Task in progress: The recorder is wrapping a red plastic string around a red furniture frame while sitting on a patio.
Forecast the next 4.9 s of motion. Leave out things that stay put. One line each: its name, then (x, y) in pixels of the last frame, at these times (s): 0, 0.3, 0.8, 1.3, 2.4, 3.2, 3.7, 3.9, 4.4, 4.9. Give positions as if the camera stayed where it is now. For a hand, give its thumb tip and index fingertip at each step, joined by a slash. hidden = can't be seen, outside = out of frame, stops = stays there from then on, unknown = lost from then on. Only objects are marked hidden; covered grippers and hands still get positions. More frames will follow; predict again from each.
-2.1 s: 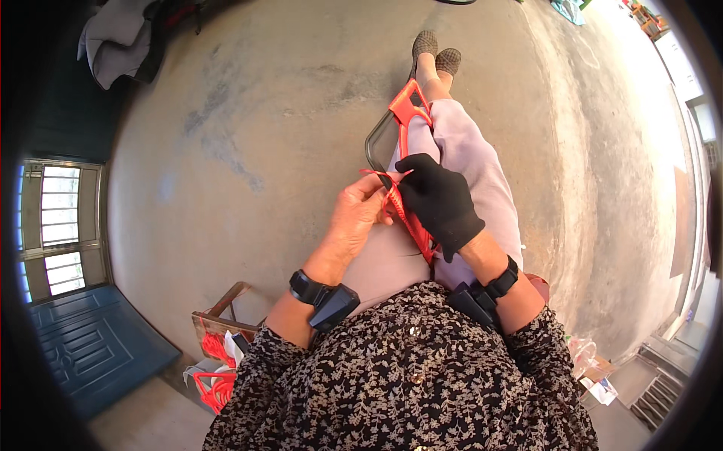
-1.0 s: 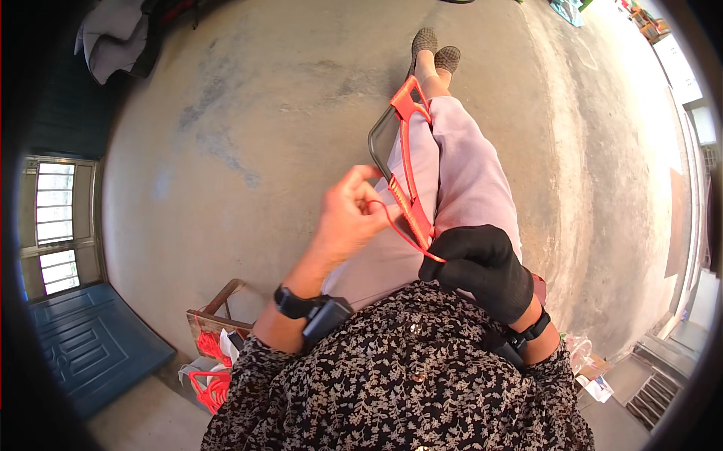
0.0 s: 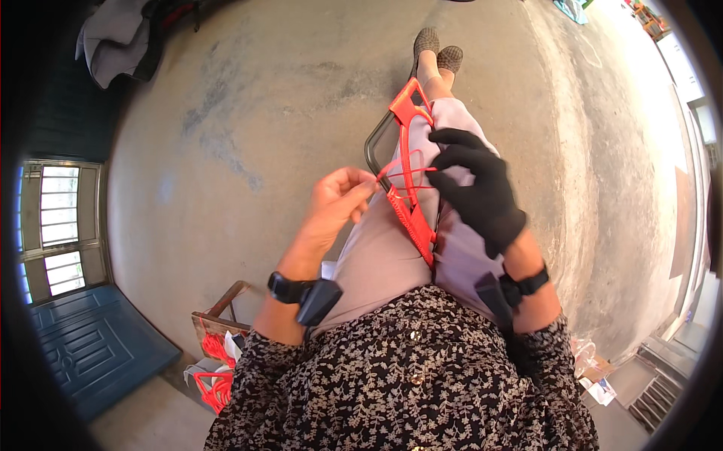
red-wrapped metal furniture frame: (407, 169) (407, 169) (403, 167) (406, 168) (406, 170) (403, 172) (407, 165) (403, 171) (399, 143) (405, 174)
red plastic string: (404, 173) (438, 304) (365, 262) (368, 240) (350, 182) (388, 236) (384, 181) (394, 173) (373, 170) (434, 257)
left hand: (372, 187)/(373, 188) (354, 213)/(377, 229) (347, 259)/(359, 263) (331, 252)/(345, 252) (308, 199)/(315, 194) (398, 208)/(379, 192) (354, 173)/(357, 173) (377, 174)/(379, 177) (377, 178)/(388, 182) (356, 192)/(377, 208)
right hand: (436, 173)/(431, 162) (489, 362)/(473, 354) (389, 220)/(397, 195) (410, 226)/(410, 199) (439, 188)/(443, 176) (412, 270)/(410, 267) (424, 180)/(417, 175) (419, 173)/(413, 169) (395, 188)/(383, 175) (457, 270)/(445, 263)

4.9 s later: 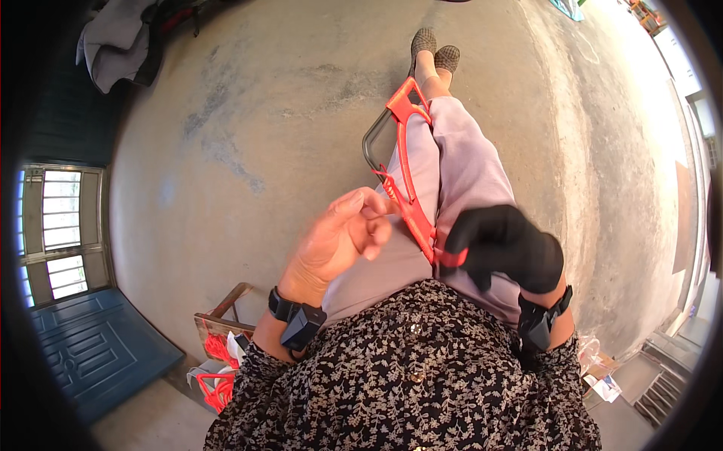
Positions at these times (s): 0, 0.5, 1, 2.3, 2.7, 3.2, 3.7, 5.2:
red-wrapped metal furniture frame: (404, 169) (404, 166) (405, 168) (407, 166) (408, 166) (404, 153) (406, 166) (400, 172)
red plastic string: (435, 250) (370, 251) (394, 169) (404, 233) (383, 163) (391, 174) (391, 229) (380, 218)
left hand: (356, 187)/(377, 204) (347, 239)/(358, 249) (343, 173)/(358, 160) (397, 202)/(379, 187) (343, 175)/(346, 172) (383, 180)/(386, 178) (336, 196)/(357, 204) (372, 194)/(376, 196)
right hand: (459, 263)/(446, 256) (398, 220)/(401, 200) (433, 171)/(431, 175) (415, 250)/(410, 254) (438, 168)/(429, 159) (408, 175)/(406, 167) (420, 229)/(418, 224) (402, 234)/(406, 210)

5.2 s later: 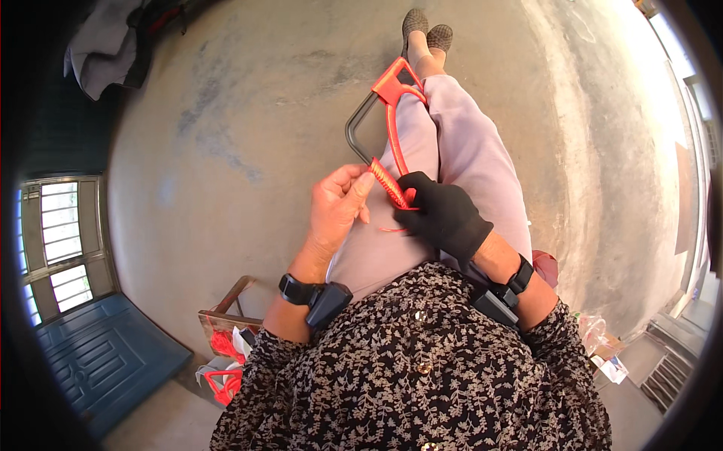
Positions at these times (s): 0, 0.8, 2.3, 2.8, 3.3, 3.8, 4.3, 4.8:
red plastic string: (378, 201) (392, 220) (369, 184) (382, 195) (382, 194) (383, 195) (393, 227) (365, 191)
left hand: (370, 176)/(374, 179) (400, 203)/(389, 210) (388, 189)/(385, 196) (368, 173)/(368, 176) (365, 167)/(368, 169) (362, 163)/(369, 166) (357, 166)/(356, 151) unknown

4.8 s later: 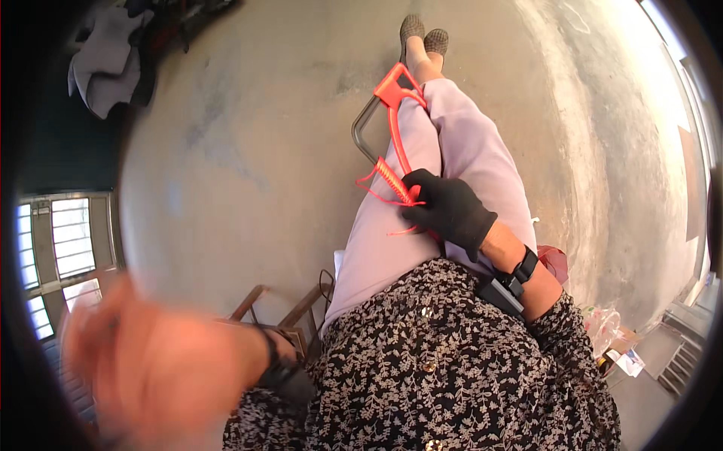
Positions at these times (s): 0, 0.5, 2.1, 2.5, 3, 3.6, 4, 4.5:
red plastic string: (373, 193) (401, 241) (378, 163) (396, 265) (408, 210) (386, 164) (410, 174) (406, 239)
left hand: (143, 425)/(84, 383) (361, 171)/(383, 171) (373, 178)/(384, 175) (382, 302)/(395, 302) (410, 192)/(399, 175) (377, 170)/(383, 176) (379, 179)/(380, 183) (368, 208)/(385, 218)
right hand: (409, 210)/(409, 189) (411, 229)/(409, 205) (424, 170)/(429, 154) (407, 247)/(389, 230) (433, 231)/(429, 238) (408, 176)/(400, 162) (433, 172)/(432, 167) (436, 235)/(433, 226)

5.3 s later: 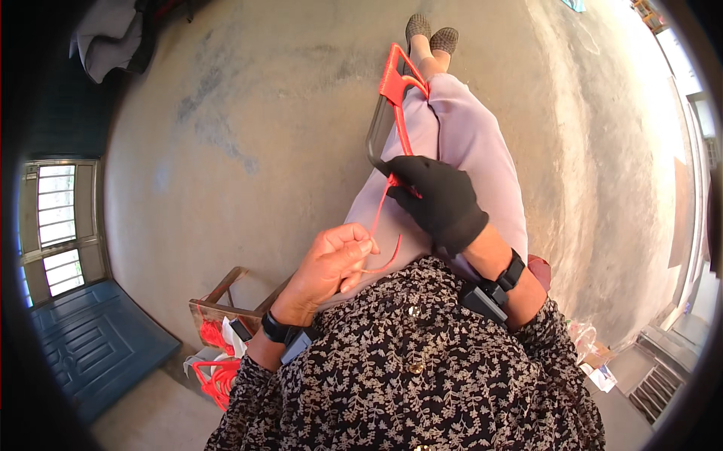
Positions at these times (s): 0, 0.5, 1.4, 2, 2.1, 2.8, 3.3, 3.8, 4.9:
red-wrapped metal furniture frame: (404, 141) (403, 142) (403, 142) (404, 147) (405, 149) (391, 143) (238, 163) (388, 189) (380, 157)
red plastic string: (376, 225) (392, 165) (390, 200) (405, 212) (399, 216) hidden hidden (498, 201) (472, 190)
left hand: (366, 241)/(369, 251) (353, 174)/(369, 165) (385, 225)/(385, 226) (393, 191)/(384, 174) (395, 190)/(386, 171) (372, 161)/(374, 154) (83, 122)/(135, 39) (470, 206)/(476, 183) (450, 184)/(494, 157)
right hand: (397, 191)/(397, 174) (419, 174)/(416, 162) (404, 196)/(405, 203) (423, 235)/(414, 236) (420, 244)/(414, 243) (454, 247)/(444, 233) (524, 247)/(513, 234) (527, 204)/(508, 196) (484, 188)/(474, 195)

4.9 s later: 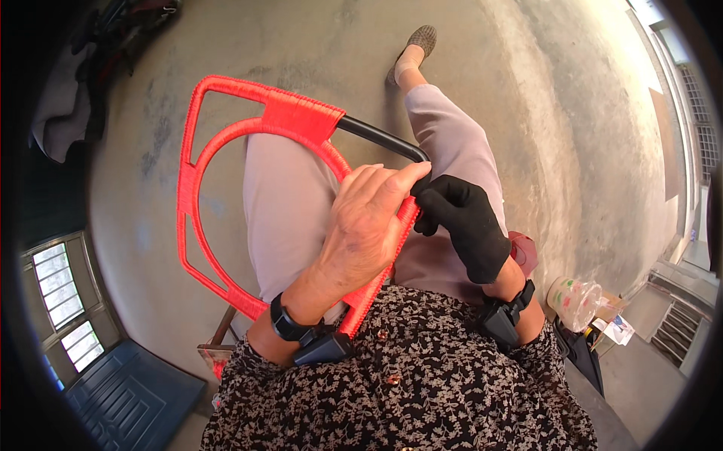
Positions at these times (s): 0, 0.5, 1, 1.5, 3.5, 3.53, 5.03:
red-wrapped metal furniture frame: (296, 203) (285, 214) (273, 222) (276, 217) (271, 218) (271, 218) (261, 220)
red plastic string: (413, 200) (409, 205) (404, 213) (438, 209) (396, 196) (395, 195) (394, 212)
left hand: (385, 203)/(423, 164) (394, 218)/(402, 169) (378, 229)/(372, 198) (390, 233)/(378, 185) (393, 223)/(385, 195) (393, 224)/(385, 196) (380, 217)/(369, 195)
right hand: (425, 196)/(417, 203) (412, 208)/(405, 215) (452, 209)/(436, 223) (503, 181)/(505, 162) (407, 207)/(397, 188) (406, 207)/(396, 189) (414, 207)/(404, 205)

